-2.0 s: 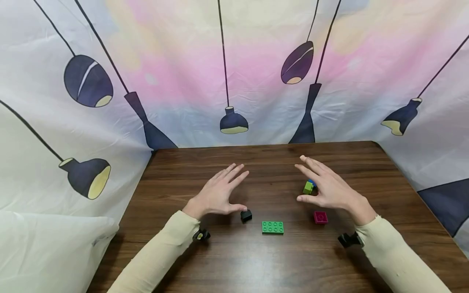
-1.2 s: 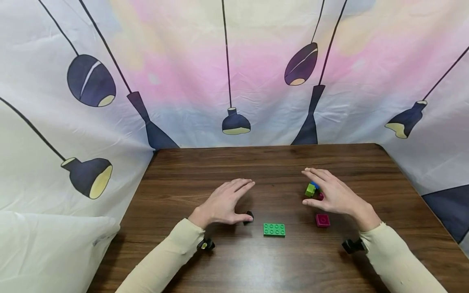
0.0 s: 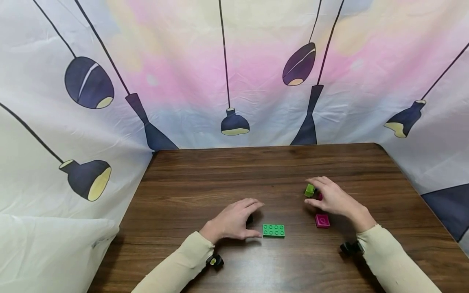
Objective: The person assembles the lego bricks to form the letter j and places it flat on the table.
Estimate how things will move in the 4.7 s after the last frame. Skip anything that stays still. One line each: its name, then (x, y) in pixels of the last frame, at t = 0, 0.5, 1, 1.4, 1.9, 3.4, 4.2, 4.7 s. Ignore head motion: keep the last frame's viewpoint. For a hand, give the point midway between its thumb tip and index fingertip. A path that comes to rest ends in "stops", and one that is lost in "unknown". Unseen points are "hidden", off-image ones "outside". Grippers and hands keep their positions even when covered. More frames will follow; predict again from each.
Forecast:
green 2x4 lego brick: (273, 230) (273, 230) (273, 230) (272, 230) (271, 228) (270, 223) stops
lime 2x2 lego brick: (310, 190) (311, 190) (309, 191) (309, 190) (309, 189) (300, 192) (293, 199) (286, 205)
left hand: (257, 221) (261, 225) (262, 229) (261, 231) (260, 229) (258, 224) stops
right hand: (301, 192) (303, 189) (302, 190) (302, 191) (302, 189) (293, 194) (284, 201) (278, 208)

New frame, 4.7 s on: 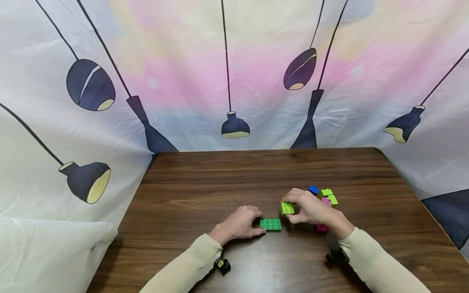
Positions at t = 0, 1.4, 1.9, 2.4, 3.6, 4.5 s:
lime 2x2 lego brick: (287, 208) (281, 221) stops
right hand: (278, 211) (272, 224) stops

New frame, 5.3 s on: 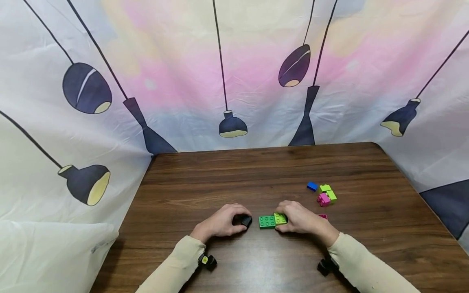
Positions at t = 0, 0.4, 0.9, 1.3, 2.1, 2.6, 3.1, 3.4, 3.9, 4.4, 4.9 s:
black lego brick: (246, 221) (246, 221) (249, 218) (251, 216) (251, 211) (251, 210) (253, 211) (254, 211) (256, 212) stops
left hand: (244, 222) (245, 224) (249, 220) (251, 217) (251, 213) (251, 211) (253, 212) (254, 213) (256, 215) stops

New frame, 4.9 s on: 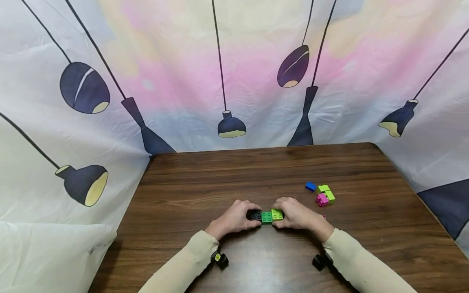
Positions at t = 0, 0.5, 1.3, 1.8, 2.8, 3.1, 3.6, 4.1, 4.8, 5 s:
right hand: (267, 220) (267, 220) (267, 221) (266, 219) (281, 198) (287, 196) (297, 191) (303, 190) (309, 192) (310, 192)

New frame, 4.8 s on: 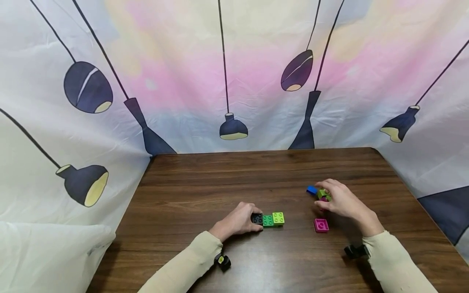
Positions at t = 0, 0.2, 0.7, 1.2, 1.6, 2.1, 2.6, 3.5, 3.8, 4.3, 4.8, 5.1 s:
right hand: (311, 195) (312, 195) (314, 197) (317, 199) (317, 201) (317, 204) (317, 205) (315, 206) (315, 203) (314, 200) (311, 198) (310, 198)

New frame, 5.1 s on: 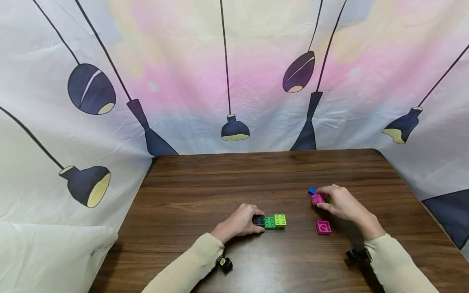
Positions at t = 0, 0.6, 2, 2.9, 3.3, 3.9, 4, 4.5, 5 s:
pink 2x2 lego brick: (317, 199) (312, 198) (293, 206) (282, 215) stops
right hand: (312, 199) (306, 199) (288, 208) (277, 217) (275, 218) stops

